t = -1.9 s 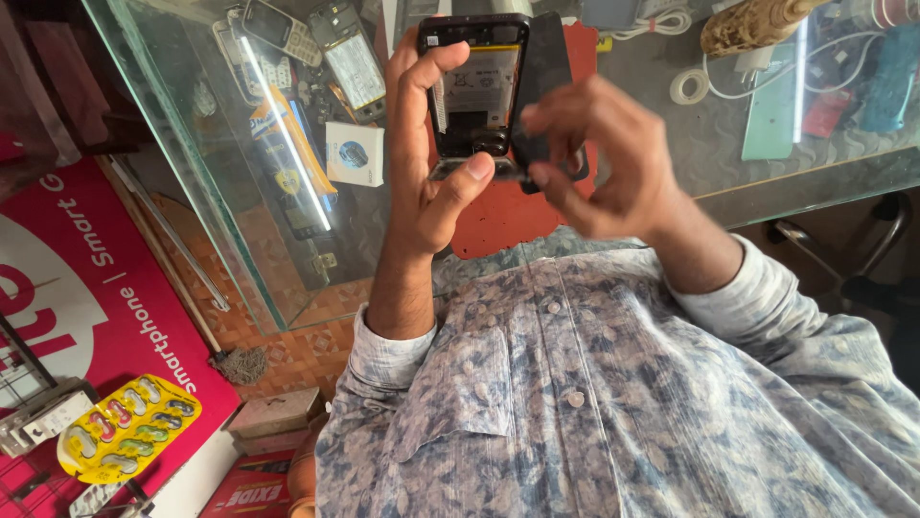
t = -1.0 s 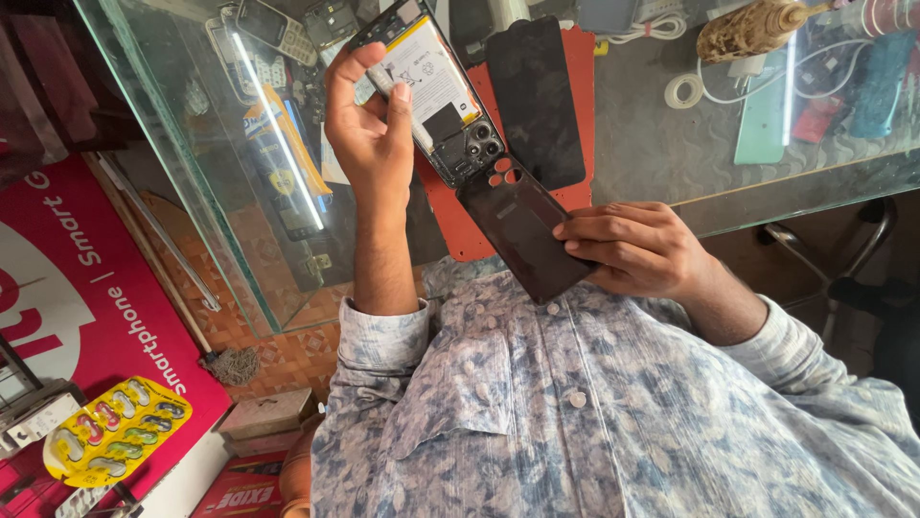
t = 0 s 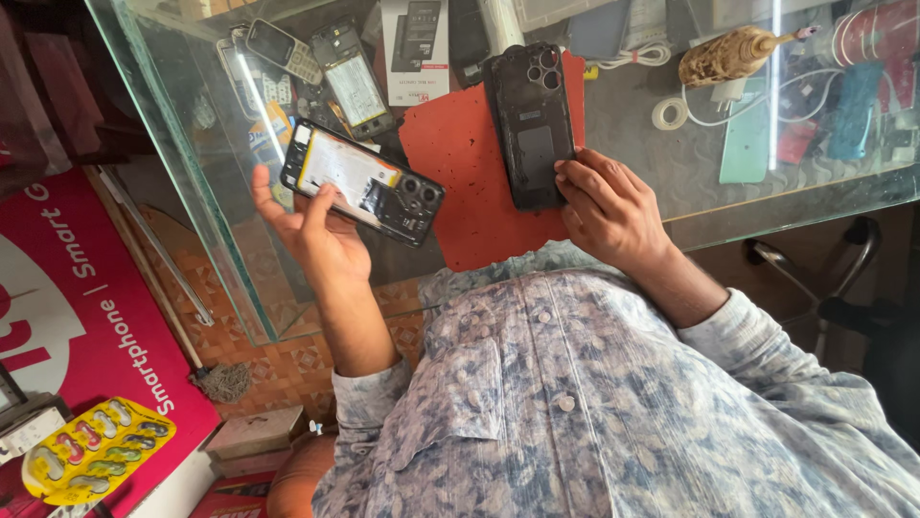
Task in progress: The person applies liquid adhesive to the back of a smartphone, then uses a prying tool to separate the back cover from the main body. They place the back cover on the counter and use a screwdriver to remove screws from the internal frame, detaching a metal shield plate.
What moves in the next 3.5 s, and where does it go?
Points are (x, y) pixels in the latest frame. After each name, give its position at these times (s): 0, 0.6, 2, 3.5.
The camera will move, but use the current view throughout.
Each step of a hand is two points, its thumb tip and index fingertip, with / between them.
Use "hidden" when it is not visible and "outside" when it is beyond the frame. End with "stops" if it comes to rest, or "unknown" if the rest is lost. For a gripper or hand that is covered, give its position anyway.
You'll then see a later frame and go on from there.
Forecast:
opened smartphone body with exposed battery: (362, 183) (515, 187) (520, 163) (503, 183)
black phone back cover with camera holes: (533, 127) (527, 97) (282, 169) (274, 163)
left hand: (327, 191)/(258, 167) (465, 148)/(465, 112) (250, 155)/(208, 128) (312, 188)/(231, 170)
right hand: (570, 200)/(562, 177) (549, 221)/(541, 189) (512, 210)/(528, 158) (514, 221)/(497, 134)

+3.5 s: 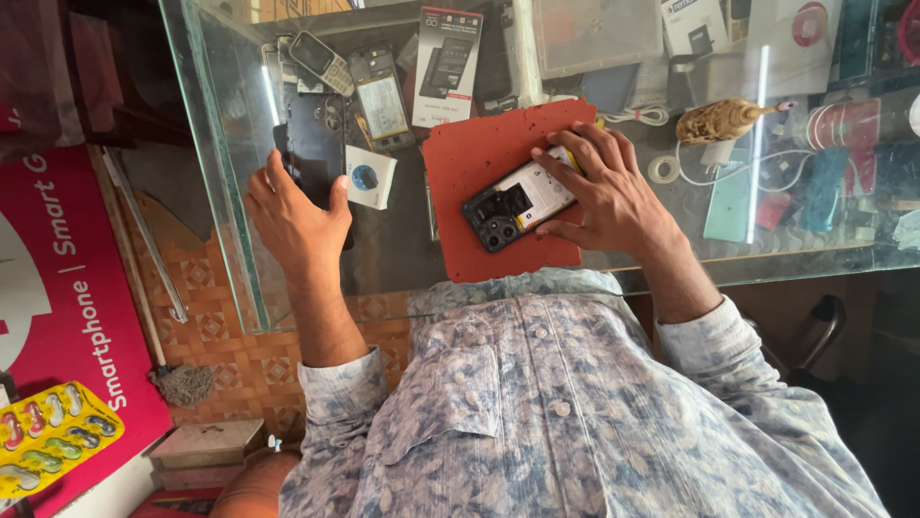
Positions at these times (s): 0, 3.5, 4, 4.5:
opened smartphone body with exposed battery: (532, 197) (459, 155) (478, 177) (466, 193)
black phone back cover with camera holes: (316, 151) (273, 185) stops
left hand: (343, 181)/(271, 152) (436, 195)/(394, 129) (458, 210)/(416, 146) (452, 224)/(407, 163)

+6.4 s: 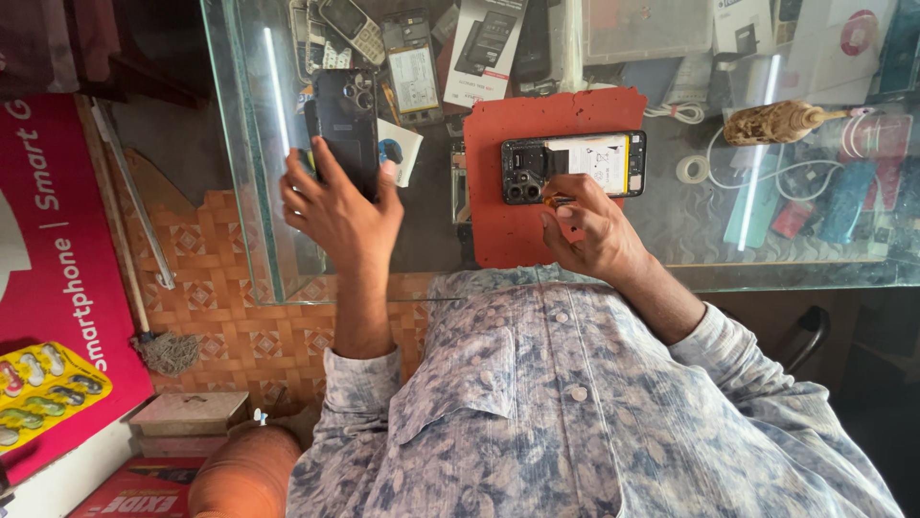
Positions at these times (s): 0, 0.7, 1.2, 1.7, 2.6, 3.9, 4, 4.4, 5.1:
black phone back cover with camera holes: (349, 132) (422, 119) (422, 140) (412, 135) stops
flat black phone screen panel: (312, 127) (387, 106) (375, 110) stops
orange precision screwdriver: (558, 201) (556, 200) (557, 197) (547, 190) (542, 181) (607, 149) (602, 147) (565, 155) (549, 167)
left hand: (385, 159)/(313, 139) (461, 162)/(410, 126) (453, 218)/(425, 163) (439, 219)/(410, 190) (525, 205)/(521, 186) (524, 178)/(516, 174) (527, 183)/(518, 175) (460, 177)/(453, 164) (417, 160)/(378, 143)
right hand: (543, 215)/(560, 201) (547, 209)/(559, 196) (545, 210)/(568, 190) (553, 202)/(558, 188) (541, 193)/(562, 162) (594, 163)/(652, 108) (590, 163)/(650, 111) (551, 174)/(588, 139) (531, 174)/(547, 157)

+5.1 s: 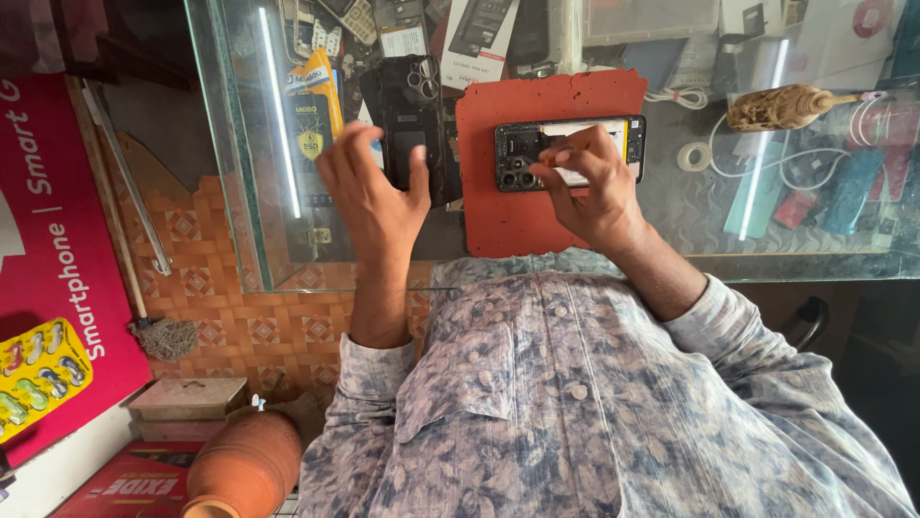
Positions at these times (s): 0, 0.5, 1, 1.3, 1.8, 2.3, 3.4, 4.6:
black phone back cover with camera holes: (413, 124) (428, 108) (428, 102) (423, 105) (409, 119) stops
orange precision screwdriver: (556, 158) (548, 163) (548, 168) (551, 153) (550, 155) (582, 139) (593, 112) (558, 114)
left hand: (419, 150)/(378, 131) (465, 105)/(377, 60) (449, 112)/(376, 68) (446, 117)/(376, 66) (469, 132)/(460, 112) (534, 167)/(527, 165) (519, 163)/(508, 149) (450, 162)/(454, 147)
right hand: (537, 166)/(556, 149) (541, 167)/(552, 146) (550, 175)/(554, 155) (544, 163)/(565, 141) (547, 170)/(566, 145) (581, 151)/(620, 114) (576, 132)/(629, 89) (543, 134)/(571, 97)

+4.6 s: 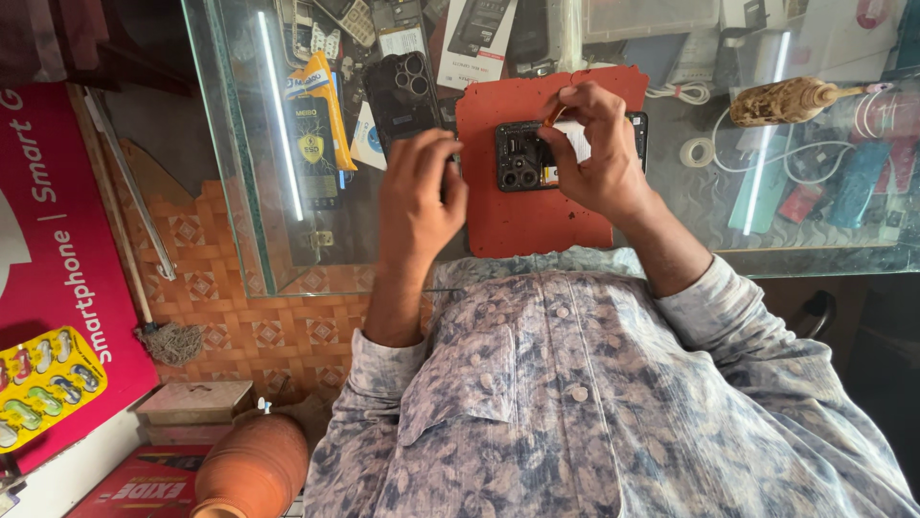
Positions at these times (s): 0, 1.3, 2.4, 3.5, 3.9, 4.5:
orange precision screwdriver: (556, 112) (568, 96) (540, 109) (549, 99) (574, 92) (532, 122)
left hand: (448, 163)/(452, 147) (495, 139)/(489, 137) (448, 180)/(404, 127) (443, 183)/(405, 145) (532, 137)/(520, 124) (398, 157)/(395, 147)
right hand: (542, 133)/(568, 95) (556, 117)/(601, 68) (540, 121)/(556, 88) (541, 116)/(567, 77) (562, 111)/(603, 63) (524, 144)/(548, 95)

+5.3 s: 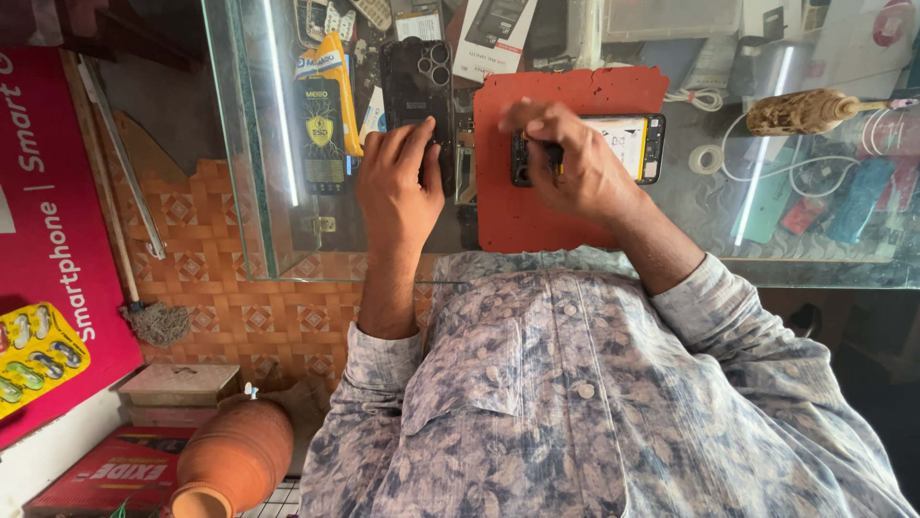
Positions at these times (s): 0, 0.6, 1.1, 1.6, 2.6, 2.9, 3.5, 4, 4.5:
orange precision screwdriver: (526, 129) (528, 126) (537, 120) (577, 87) (553, 93) (545, 102) (531, 111) (577, 91) (601, 82)
left hand: (431, 147)/(429, 122) (495, 163)/(498, 142) (520, 149)/(509, 138) (523, 144)/(509, 132) (454, 139)/(443, 134) (415, 145)/(407, 134) (482, 145)/(481, 132) (520, 126)/(513, 120) (507, 125)/(500, 120)
right hand: (530, 142)/(538, 117) (530, 137)/(538, 106) (539, 125)/(558, 96) (569, 107)/(608, 57) (541, 115)/(582, 68) (538, 117)/(566, 80) (517, 130)/(542, 89) (568, 110)/(613, 52) (589, 98)/(647, 41)

